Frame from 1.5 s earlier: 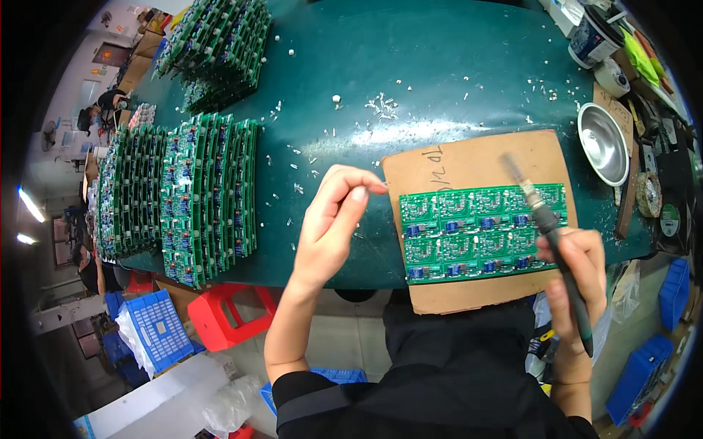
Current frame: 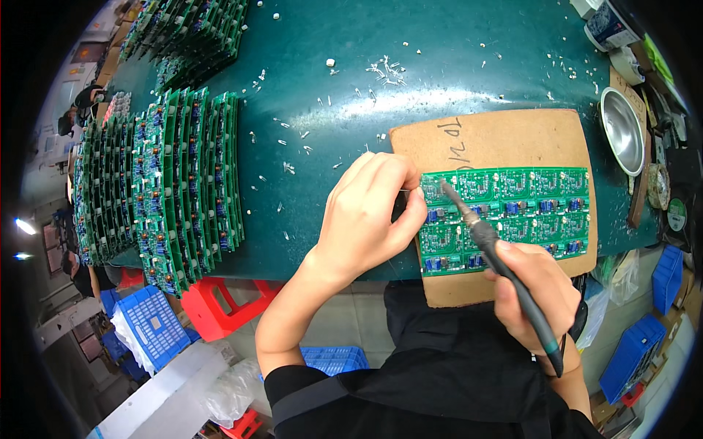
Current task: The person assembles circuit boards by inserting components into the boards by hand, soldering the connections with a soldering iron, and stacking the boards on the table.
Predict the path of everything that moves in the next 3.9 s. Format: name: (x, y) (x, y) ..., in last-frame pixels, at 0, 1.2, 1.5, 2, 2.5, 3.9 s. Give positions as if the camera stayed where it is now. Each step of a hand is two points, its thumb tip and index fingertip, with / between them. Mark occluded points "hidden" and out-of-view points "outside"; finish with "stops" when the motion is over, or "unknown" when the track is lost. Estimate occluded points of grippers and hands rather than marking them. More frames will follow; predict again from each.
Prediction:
soldering iron: (494, 252) (520, 247) (534, 241) (576, 240) (560, 239) (584, 235)
left hand: (412, 188)/(411, 181) (455, 182)/(456, 173) (458, 182)/(460, 174) (456, 180)/(459, 172) (489, 182)/(493, 173) (527, 177)/(534, 169)
right hand: (497, 276)/(502, 243) (520, 272)/(528, 241) (537, 264)/(542, 237) (584, 265)/(584, 235) (565, 258)/(570, 232) (587, 256)/(593, 232)

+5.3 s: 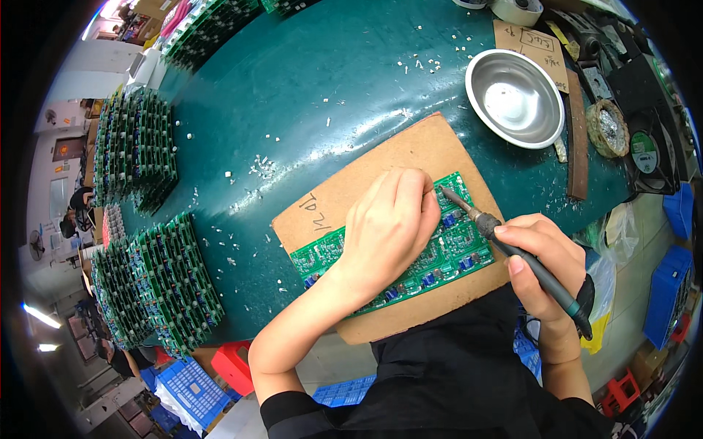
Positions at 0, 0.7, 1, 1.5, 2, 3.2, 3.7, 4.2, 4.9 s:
soldering iron: (501, 236) (612, 207) (581, 221) (368, 347) (366, 344) (405, 329) (447, 323) (436, 316) (491, 306)
left hand: (426, 196)/(424, 189) (421, 197)/(424, 189) (325, 265)/(319, 254) (315, 290)/(311, 292) (322, 286)/(317, 288) (346, 278)/(343, 280) (345, 281)/(342, 279) (376, 265)/(375, 268) (373, 269)/(374, 266)
right hand: (516, 257)/(508, 232) (612, 189)/(615, 166) (582, 247)/(587, 219) (382, 352)/(365, 344) (377, 352)/(358, 344) (416, 343)/(404, 329) (459, 339)/(456, 323) (447, 331)/(439, 314) (503, 327)/(502, 304)

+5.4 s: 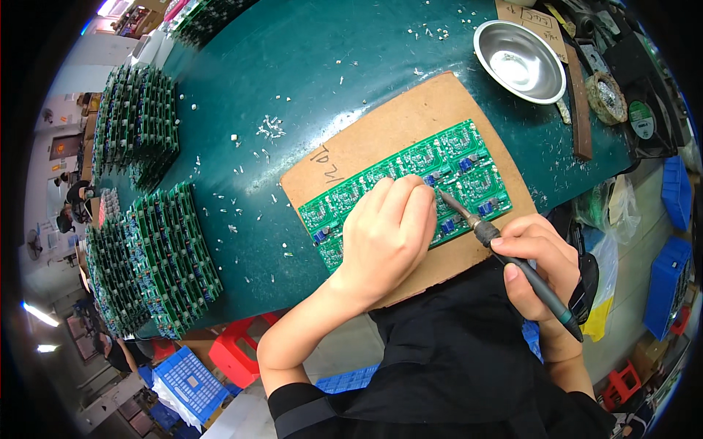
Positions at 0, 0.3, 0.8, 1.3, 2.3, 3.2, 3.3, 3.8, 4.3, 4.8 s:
soldering iron: (498, 244) (503, 241) (541, 231) (539, 225) (532, 162) (555, 150) (555, 153) (547, 150) (553, 126) (567, 129)
green circuit board panel: (410, 199) (410, 199) (410, 199) (410, 199) (399, 201) (389, 203) (388, 204) (382, 202) (382, 197) (395, 190)
left hand: (423, 202)/(426, 200) (422, 201)/(429, 199) (447, 196)/(451, 186) (459, 186)/(462, 183) (300, 219)/(289, 211) (296, 200)/(290, 193) stops
right hand: (511, 266)/(504, 241) (517, 261)/(509, 238) (556, 252)/(549, 230) (548, 247)/(542, 223) (498, 202)/(516, 190) (471, 233)/(493, 219) (470, 235)/(492, 221) (460, 234)/(485, 222) (470, 213)/(497, 197) (491, 201)/(518, 181)

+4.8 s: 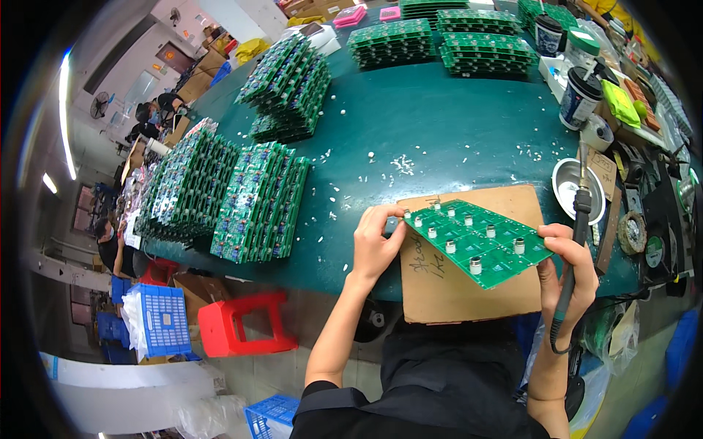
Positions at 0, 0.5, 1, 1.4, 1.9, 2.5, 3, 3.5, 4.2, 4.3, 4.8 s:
soldering iron: (581, 222) (587, 231) (603, 229) (586, 250) (641, 262) (642, 246) stops
green circuit board panel: (476, 238) (489, 234) (197, 145) (246, 179) (242, 198) stops
stack of green circuit board panels: (488, 58) (488, 58) (488, 58) (488, 58) (488, 58) (488, 58) (488, 58) (486, 57) (470, 108) (470, 120) (466, 130)
green circuit board panel: (488, 43) (488, 43) (488, 43) (488, 43) (488, 43) (488, 43) (488, 43) (487, 44) (472, 88) (473, 99) (471, 107)
thin solder wire: hidden hidden hidden hidden hidden hidden (437, 136) (445, 137) (415, 181) (413, 189) (407, 193)
left hand: (401, 222)/(399, 214) (424, 237)/(432, 212) (202, 211)/(202, 218) (250, 202)/(245, 203) (241, 249)/(251, 239) outside (428, 46)/(429, 49) (436, 48)/(435, 49) (407, 96)/(415, 93) (403, 107)/(412, 103) (397, 113)/(408, 106)
right hand: (533, 252)/(550, 239) (547, 249)/(558, 234) (582, 243)/(581, 225) (578, 259)/(576, 242) (647, 284)/(645, 255) (623, 222)/(615, 198) (552, 67)/(548, 75) (541, 57)/(539, 66) (534, 105)/(525, 111) (536, 119)/(525, 122) (534, 125)/(518, 124)

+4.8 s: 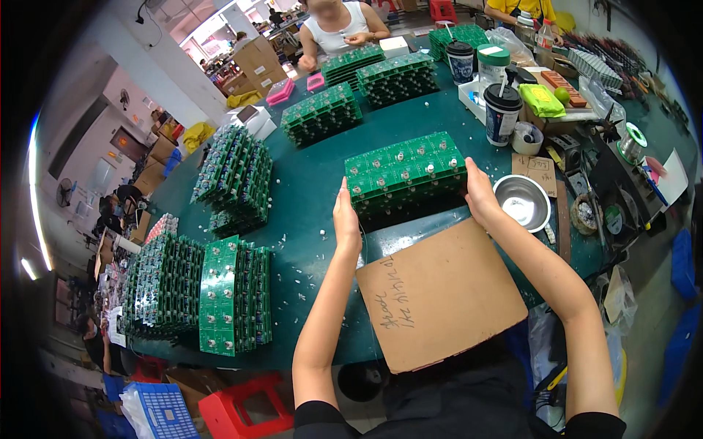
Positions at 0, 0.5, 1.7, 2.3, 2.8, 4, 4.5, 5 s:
soldering iron: (600, 222) (600, 222) (600, 222) (600, 222) (600, 222) (567, 249) (420, 318) (413, 319)
cardboard pad with pink foam backing: (440, 294) (440, 294) (404, 148) (399, 157) (445, 297) (438, 307) stops
green circuit board panel: (403, 164) (402, 162) hidden hidden (437, 272) (447, 303) stops
thin solder wire: (366, 258) (358, 258) hidden hidden hidden hidden (364, 302) (371, 300)
left hand: (340, 186)/(348, 175) (326, 190)/(332, 181) (329, 163)/(334, 162) (336, 178)/(339, 177) (356, 297)/(356, 289) (345, 288)/(344, 288) (372, 299)/(366, 297) (376, 299)/(372, 295)
right hand: (467, 157)/(453, 161) (467, 159)/(459, 159) (454, 120)/(451, 126) (453, 131)/(448, 134) (514, 257)/(503, 245) (596, 291)/(579, 249) (436, 334)/(439, 321) (422, 343)/(424, 326)

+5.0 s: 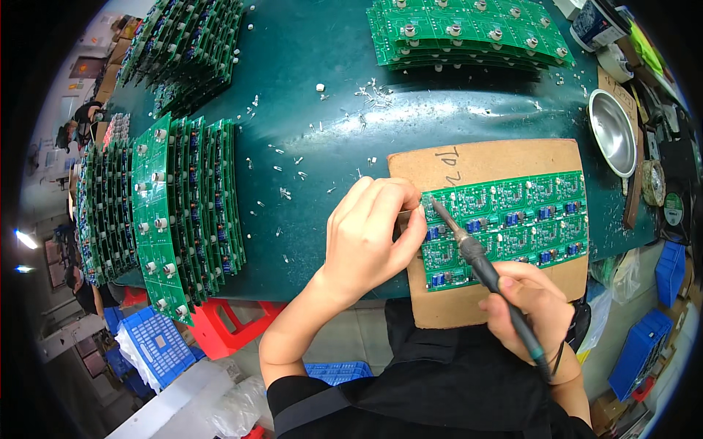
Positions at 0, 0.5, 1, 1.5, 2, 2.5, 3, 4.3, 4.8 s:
soldering iron: (483, 267) (495, 264) (510, 257) (527, 256) (529, 254) (558, 255) (554, 250) (591, 240) (608, 241)
left hand: (411, 208)/(409, 205) (415, 210)/(416, 205) (414, 209)/(421, 206) (449, 202)/(452, 196) (458, 200)/(462, 195) (475, 202)/(478, 193) (490, 192)/(493, 187) (526, 189)/(531, 183) (540, 188)/(541, 176)
right hand: (484, 300)/(501, 283) (499, 293)/(520, 277) (520, 286)/(538, 271) (534, 281)/(551, 271) (535, 281)/(552, 267) (568, 278)/(582, 269) (558, 276)/(573, 266) (593, 263)/(606, 254) (616, 263)/(624, 258)

